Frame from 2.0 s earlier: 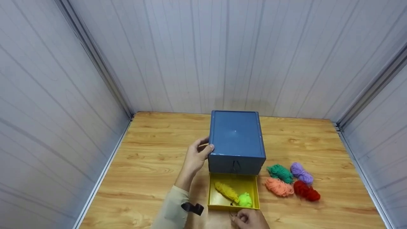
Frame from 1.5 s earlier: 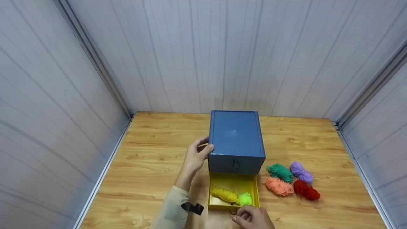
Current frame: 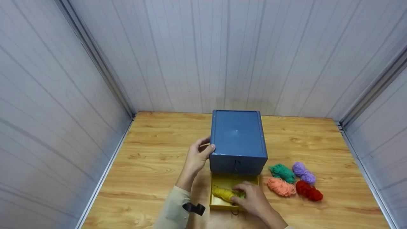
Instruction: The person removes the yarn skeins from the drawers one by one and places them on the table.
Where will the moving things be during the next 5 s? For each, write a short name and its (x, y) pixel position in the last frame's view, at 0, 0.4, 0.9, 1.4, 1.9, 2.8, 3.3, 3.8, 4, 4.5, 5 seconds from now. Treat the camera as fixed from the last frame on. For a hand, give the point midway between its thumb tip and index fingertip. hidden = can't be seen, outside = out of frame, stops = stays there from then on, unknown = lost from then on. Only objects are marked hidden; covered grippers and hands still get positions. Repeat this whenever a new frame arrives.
yellow yarn skein: (226, 195) (226, 194) (226, 196) (227, 195) (230, 193) (243, 190) (258, 191) (272, 193) (275, 194) (281, 198) (282, 200)
right hand: (229, 194) (228, 194) (227, 195) (228, 193) (232, 191) (245, 189) (262, 191) (275, 192) (278, 192) (283, 196) (283, 198)

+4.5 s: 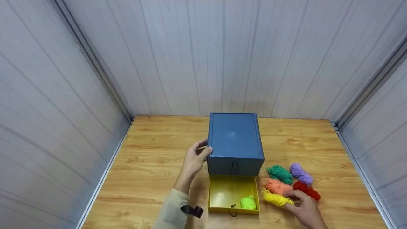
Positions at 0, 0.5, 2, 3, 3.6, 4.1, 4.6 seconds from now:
right hand: (281, 197) (281, 199) (257, 193) (244, 198) (242, 199) (238, 201) (236, 202)

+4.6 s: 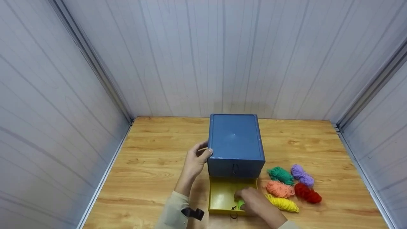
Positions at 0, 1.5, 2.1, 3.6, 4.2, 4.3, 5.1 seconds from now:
neon green yarn ball: (244, 204) (248, 196) (260, 194) (305, 203) stops
right hand: (236, 204) (240, 193) (253, 190) (297, 196) (298, 200) stops

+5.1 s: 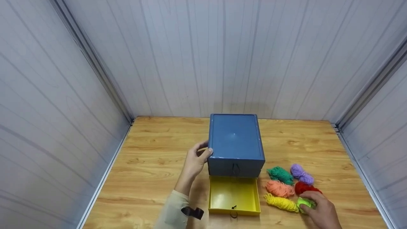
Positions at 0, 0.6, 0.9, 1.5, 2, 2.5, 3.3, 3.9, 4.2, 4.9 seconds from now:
right hand: (297, 200) (293, 194) (288, 193) (277, 195) (267, 198) (258, 201) (246, 212) (241, 221) (239, 224) (233, 222)

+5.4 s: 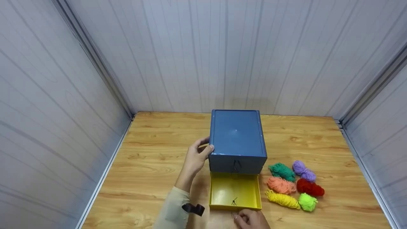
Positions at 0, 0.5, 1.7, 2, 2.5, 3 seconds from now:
yellow plastic drawer: (235, 192) (235, 191) (236, 182) (235, 180) (235, 178) (235, 176)
right hand: (233, 218) (232, 214) (234, 199) (233, 195) (232, 189) (233, 184)

